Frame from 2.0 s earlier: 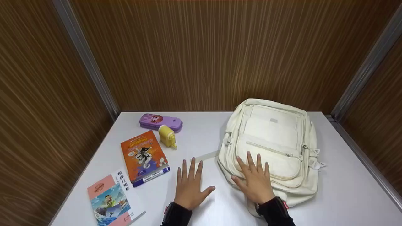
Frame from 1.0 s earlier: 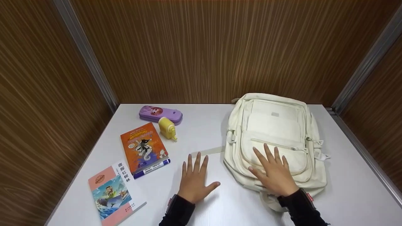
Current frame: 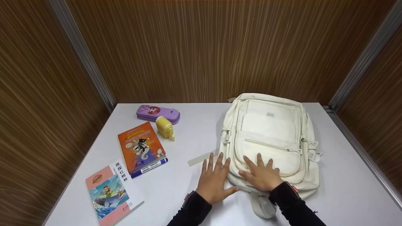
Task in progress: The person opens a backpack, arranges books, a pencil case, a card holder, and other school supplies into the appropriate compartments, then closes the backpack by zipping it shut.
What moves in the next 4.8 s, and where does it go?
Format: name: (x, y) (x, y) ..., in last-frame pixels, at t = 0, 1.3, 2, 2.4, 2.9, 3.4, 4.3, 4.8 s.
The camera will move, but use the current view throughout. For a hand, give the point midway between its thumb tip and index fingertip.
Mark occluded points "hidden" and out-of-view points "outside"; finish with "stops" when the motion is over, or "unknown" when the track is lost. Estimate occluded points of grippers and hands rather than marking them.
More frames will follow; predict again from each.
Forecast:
cream backpack: (269, 146) (259, 147) (261, 147) (259, 147) (257, 149) (257, 149) (257, 144) (256, 144)
left hand: (237, 171) (234, 171) (223, 162) (223, 162) (251, 188) (246, 185) (227, 171) (227, 172)
right hand: (245, 162) (272, 146) (274, 156) (269, 160) (269, 158) (282, 146) (287, 163) (285, 185)

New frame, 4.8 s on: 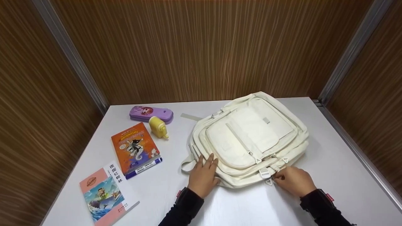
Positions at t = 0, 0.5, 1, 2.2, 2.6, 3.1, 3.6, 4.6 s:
cream backpack: (249, 139) (249, 140) (249, 140) (247, 138) (243, 137) (243, 138) (243, 139) (239, 139)
left hand: (221, 168) (221, 168) (219, 169) (224, 169) (233, 173) (216, 165) (217, 168) (234, 177)
right hand: (277, 179) (280, 180) (281, 181) (253, 187) (244, 187) (257, 187) (253, 188) (251, 183)

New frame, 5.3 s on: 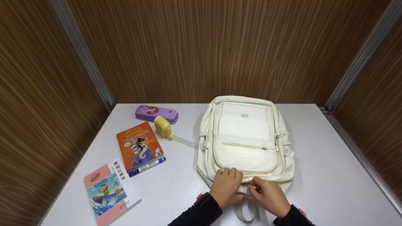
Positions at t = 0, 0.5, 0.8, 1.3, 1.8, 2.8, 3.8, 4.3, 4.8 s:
cream backpack: (245, 143) (246, 144) (247, 144) (247, 144) (248, 143) (250, 146) (240, 146) stops
left hand: (243, 184) (223, 179) (227, 182) (234, 184) (246, 185) (218, 157) (228, 173) (234, 174) (234, 171)
right hand: (252, 187) (258, 187) (263, 187) (261, 189) (253, 191) (258, 193) (278, 178) (285, 185) (277, 199)

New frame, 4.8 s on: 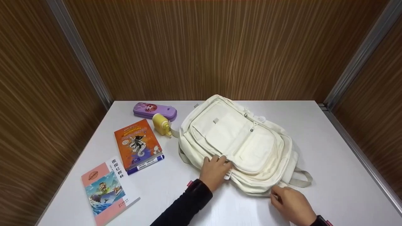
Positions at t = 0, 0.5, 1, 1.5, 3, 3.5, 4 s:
left hand: (233, 169) (236, 169) (211, 156) (216, 156) (234, 169) (229, 164) (216, 153)
right hand: (276, 197) (257, 196) (269, 182) (267, 180) (271, 147) (272, 151) (267, 157)

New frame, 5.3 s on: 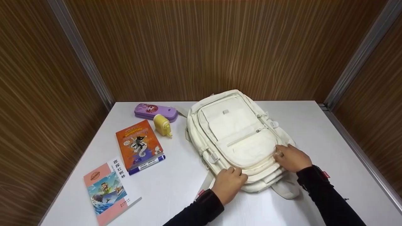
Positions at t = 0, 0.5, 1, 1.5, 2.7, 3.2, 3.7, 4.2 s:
left hand: (245, 177) (227, 168) (206, 160) (205, 160) (148, 164) (115, 185) (113, 184) (99, 183)
right hand: (278, 149) (274, 155) (259, 163) (250, 169) (245, 155) stops

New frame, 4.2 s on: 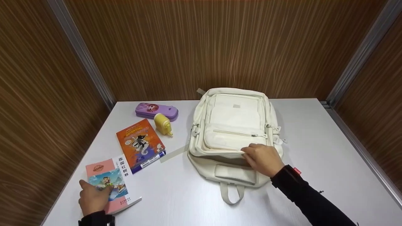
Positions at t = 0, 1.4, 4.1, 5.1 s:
pink and white book: (112, 185) (187, 175) hidden hidden
left hand: (101, 181) (177, 159) unknown
right hand: (246, 152) (253, 125) (249, 138) (250, 141)

